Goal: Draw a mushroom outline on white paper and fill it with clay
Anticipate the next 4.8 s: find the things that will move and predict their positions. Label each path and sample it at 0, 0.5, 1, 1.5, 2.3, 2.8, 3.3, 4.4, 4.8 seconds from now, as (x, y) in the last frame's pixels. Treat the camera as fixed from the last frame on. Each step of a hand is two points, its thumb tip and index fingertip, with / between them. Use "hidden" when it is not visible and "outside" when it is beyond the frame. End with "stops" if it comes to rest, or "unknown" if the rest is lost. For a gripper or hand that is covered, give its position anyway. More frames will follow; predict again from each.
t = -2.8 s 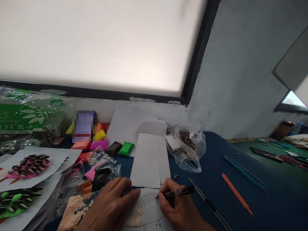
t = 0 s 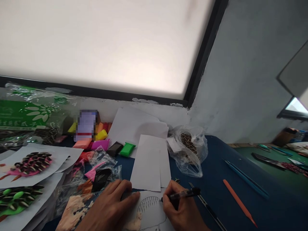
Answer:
black marker pen: (181, 195) (180, 197) (180, 197) (184, 195) (183, 196) (186, 198) (174, 205) (168, 212) (168, 212)
right hand: (161, 196)/(167, 202) (161, 197)/(166, 203) (161, 198)/(166, 203) (165, 195)/(170, 201) (163, 198)/(169, 203) (163, 199)/(171, 205) (150, 204)/(158, 210) (146, 213)/(151, 215) (146, 212)/(152, 215)

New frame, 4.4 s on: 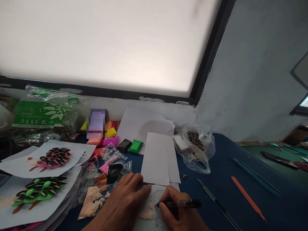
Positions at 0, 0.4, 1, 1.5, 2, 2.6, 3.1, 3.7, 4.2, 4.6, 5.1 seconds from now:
black marker pen: (179, 205) (178, 205) (180, 205) (181, 203) (180, 204) (184, 201) (183, 200) (182, 200) (182, 202) (185, 198) (184, 199)
right hand: (157, 205)/(162, 207) (157, 204)/(163, 207) (159, 205)/(164, 208) (161, 202)/(165, 206) (160, 203)/(165, 206) (162, 200)/(168, 204) (161, 198)/(167, 202) (161, 198)/(168, 203) (162, 201)/(168, 205) (165, 197)/(170, 202) (163, 197)/(168, 201)

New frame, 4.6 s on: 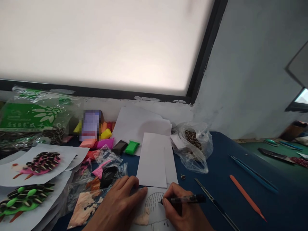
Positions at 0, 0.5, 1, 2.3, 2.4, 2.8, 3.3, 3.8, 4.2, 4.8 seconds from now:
black marker pen: (183, 200) (181, 201) (182, 201) (183, 200) (183, 199) (184, 201) (186, 198) (185, 199) (187, 196) (187, 196)
right hand: (161, 200)/(167, 205) (160, 199)/(165, 204) (161, 203)/(166, 205) (163, 199)/(169, 204) (163, 200)/(168, 204) (164, 201)/(169, 204) (165, 199)/(171, 203) (164, 198)/(170, 202) (167, 197)/(172, 202) (167, 195)/(172, 200)

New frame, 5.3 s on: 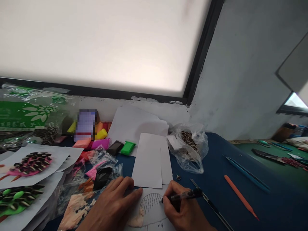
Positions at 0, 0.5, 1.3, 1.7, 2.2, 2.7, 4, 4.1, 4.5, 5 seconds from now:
black marker pen: (182, 196) (184, 191) (183, 193) (183, 193) (188, 192) (186, 195) (188, 195) (190, 197) (182, 207) (177, 207)
right hand: (163, 198)/(168, 202) (165, 194)/(171, 199) (164, 195)/(169, 199) (164, 197)/(170, 201) (167, 193)/(174, 199) (166, 195)/(172, 201) (166, 196)/(173, 202) (166, 196)/(173, 202) (158, 202)/(163, 209) (152, 206)/(160, 210)

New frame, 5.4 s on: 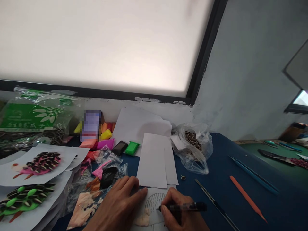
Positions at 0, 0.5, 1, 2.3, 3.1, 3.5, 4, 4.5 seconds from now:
black marker pen: (182, 207) (181, 209) (181, 209) (182, 206) (183, 208) (187, 204) (185, 205) (185, 206)
right hand: (156, 208)/(164, 210) (156, 209)/(163, 210) (157, 209)/(164, 211) (159, 207)/(165, 209) (160, 209)/(166, 210) (163, 202)/(170, 206) (161, 204)/(168, 208) (161, 205)/(168, 208)

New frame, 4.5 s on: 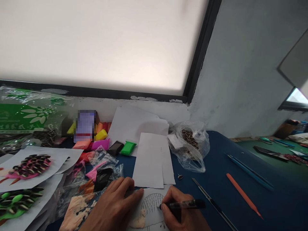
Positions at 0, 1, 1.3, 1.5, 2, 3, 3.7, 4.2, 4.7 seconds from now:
black marker pen: (182, 205) (183, 201) (183, 202) (184, 202) (184, 202) (185, 200) (185, 199) (189, 197) (187, 197)
right hand: (158, 205)/(165, 209) (162, 201)/(167, 205) (162, 202)/(168, 207) (163, 201)/(168, 206) (164, 203)/(168, 207) (164, 202)/(170, 205) (164, 203)/(170, 206) (166, 200)/(174, 202) (164, 201)/(171, 204)

